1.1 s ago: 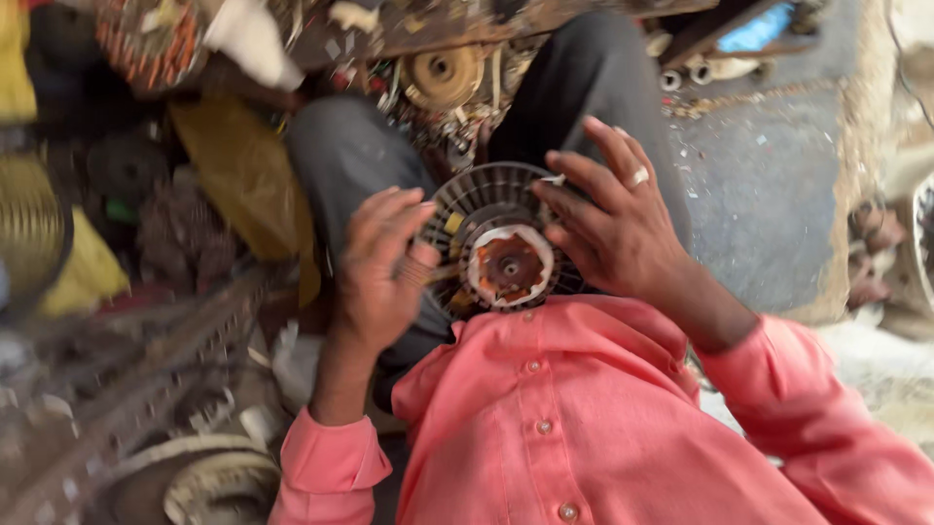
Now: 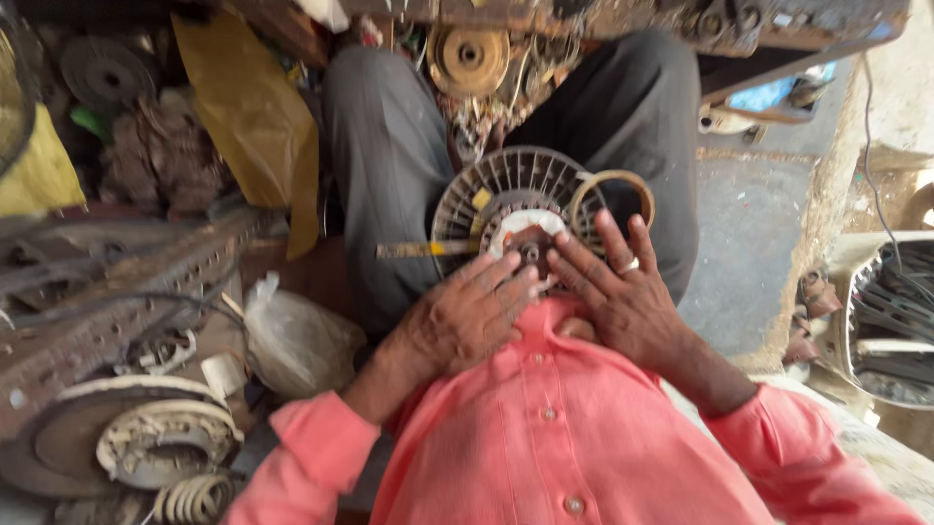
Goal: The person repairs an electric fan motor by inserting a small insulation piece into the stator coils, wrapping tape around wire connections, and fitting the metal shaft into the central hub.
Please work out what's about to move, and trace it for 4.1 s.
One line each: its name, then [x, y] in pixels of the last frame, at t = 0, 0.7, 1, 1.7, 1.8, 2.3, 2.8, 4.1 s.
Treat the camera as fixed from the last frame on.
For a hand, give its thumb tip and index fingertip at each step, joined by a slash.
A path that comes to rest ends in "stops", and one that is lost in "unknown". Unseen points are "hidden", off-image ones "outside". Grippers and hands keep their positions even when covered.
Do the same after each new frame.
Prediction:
fan motor stator with metal shaft and white insulation: [527, 252] [527, 252] [532, 236] [535, 255] [537, 259] [544, 288] [524, 274] [548, 232]
left hand: [518, 332]/[527, 288] [542, 291]/[507, 183] [554, 273]/[571, 171] [566, 335]/[478, 227] [537, 318]/[466, 205] [549, 330]/[540, 262] [483, 327]/[507, 185] [526, 246]/[500, 161]
right hand: [555, 329]/[554, 252] [583, 253]/[598, 206] [615, 235]/[638, 191] [599, 187]/[577, 176] [607, 187]/[584, 173] [574, 216]/[552, 205] [585, 230]/[564, 217] [569, 148]/[575, 121]

